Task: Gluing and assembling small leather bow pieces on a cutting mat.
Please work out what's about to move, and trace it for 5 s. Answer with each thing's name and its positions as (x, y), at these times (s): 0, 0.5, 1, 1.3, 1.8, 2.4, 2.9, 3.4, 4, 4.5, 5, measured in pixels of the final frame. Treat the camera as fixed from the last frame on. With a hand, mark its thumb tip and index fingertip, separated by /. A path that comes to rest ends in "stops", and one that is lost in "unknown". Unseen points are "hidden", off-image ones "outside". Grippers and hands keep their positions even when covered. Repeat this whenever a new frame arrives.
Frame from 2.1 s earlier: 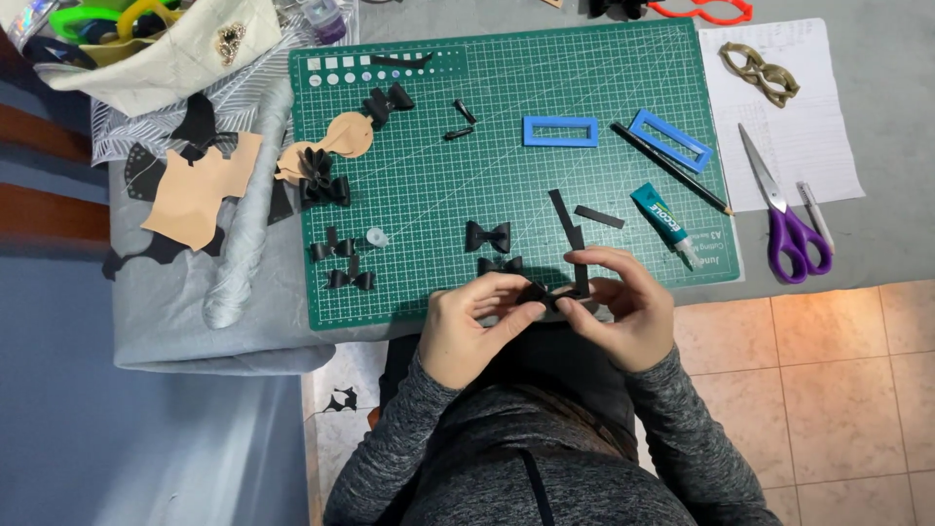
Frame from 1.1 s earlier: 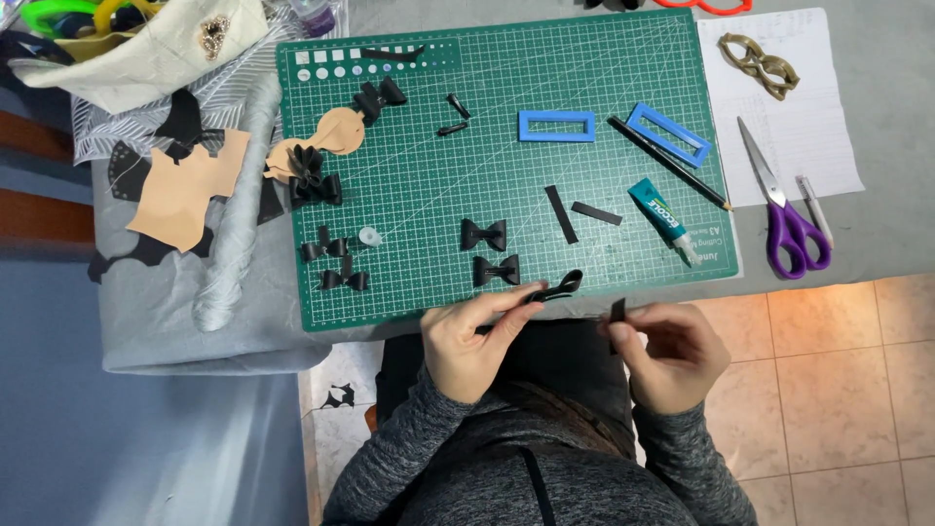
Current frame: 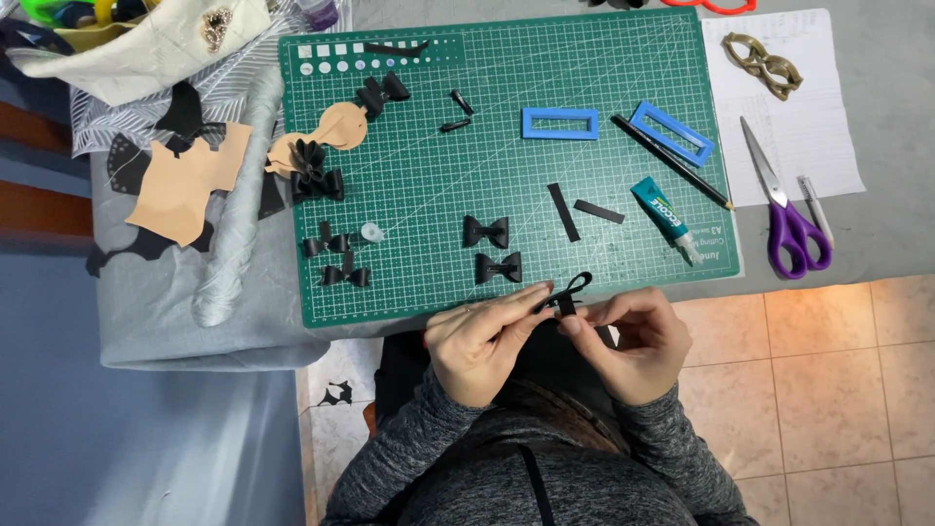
black leather bow: (551, 300) (552, 299) (554, 299) (552, 303) (563, 299) (564, 304) (556, 290) (557, 292) (559, 297) (563, 307) (558, 280)
left hand: (544, 308)/(542, 295) (544, 307)/(542, 295) (546, 308)/(542, 296) (550, 310)/(543, 297) (558, 312)/(556, 298) (549, 314)/(556, 304) (564, 310)/(550, 281) (558, 303)/(553, 292) (562, 316)/(560, 305) (555, 332)/(557, 297) (549, 302)/(540, 276)
right hand: (572, 318)/(609, 322) (572, 320)/(610, 322) (572, 320)/(611, 322) (575, 320)/(614, 322) (569, 301)/(595, 291) (560, 307)/(569, 289) (563, 289)/(574, 286) (562, 286)/(566, 282) (564, 296)/(565, 288) (557, 319)/(563, 305) (558, 288)/(569, 279)

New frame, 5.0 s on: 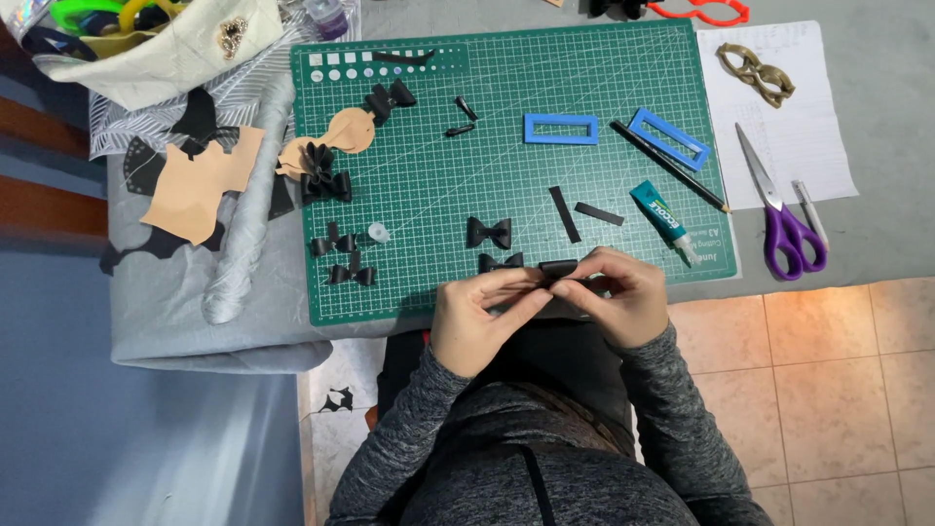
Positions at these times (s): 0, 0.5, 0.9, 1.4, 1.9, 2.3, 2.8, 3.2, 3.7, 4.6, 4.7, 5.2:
black leather bow: (555, 278) (551, 279) (550, 284) (546, 285) (547, 280) (555, 274) (551, 273) (547, 279) (550, 283) (542, 261) stops
black leather strip: hidden hidden hidden (575, 291) (577, 282) (586, 274) (582, 274) (581, 277) (582, 282) (575, 259) stops
purple-handled scissors: (776, 209) (776, 209) (776, 209) (776, 209) (772, 213) (663, 390) (620, 370) (723, 330) outside (610, 359) (608, 358) (609, 350)
left hand: (546, 298)/(538, 274) (541, 291)/(538, 279) (543, 295)/(545, 286) (542, 297)/(550, 287) (542, 291)/(547, 285) (553, 288)/(552, 285) (552, 289)/(554, 275) (549, 291)/(553, 274) (548, 294)/(553, 272) (545, 277)/(546, 259) stops
right hand: (556, 287)/(566, 278) (558, 285)/(564, 276) (557, 291)/(566, 282) (743, 245)/(771, 221) (794, 269)/(818, 214) (640, 412)/(667, 382) (588, 417)/(629, 391) (675, 366)/(687, 356) outside (585, 408)/(626, 380) (580, 405)/(622, 373) (579, 393)/(617, 363)

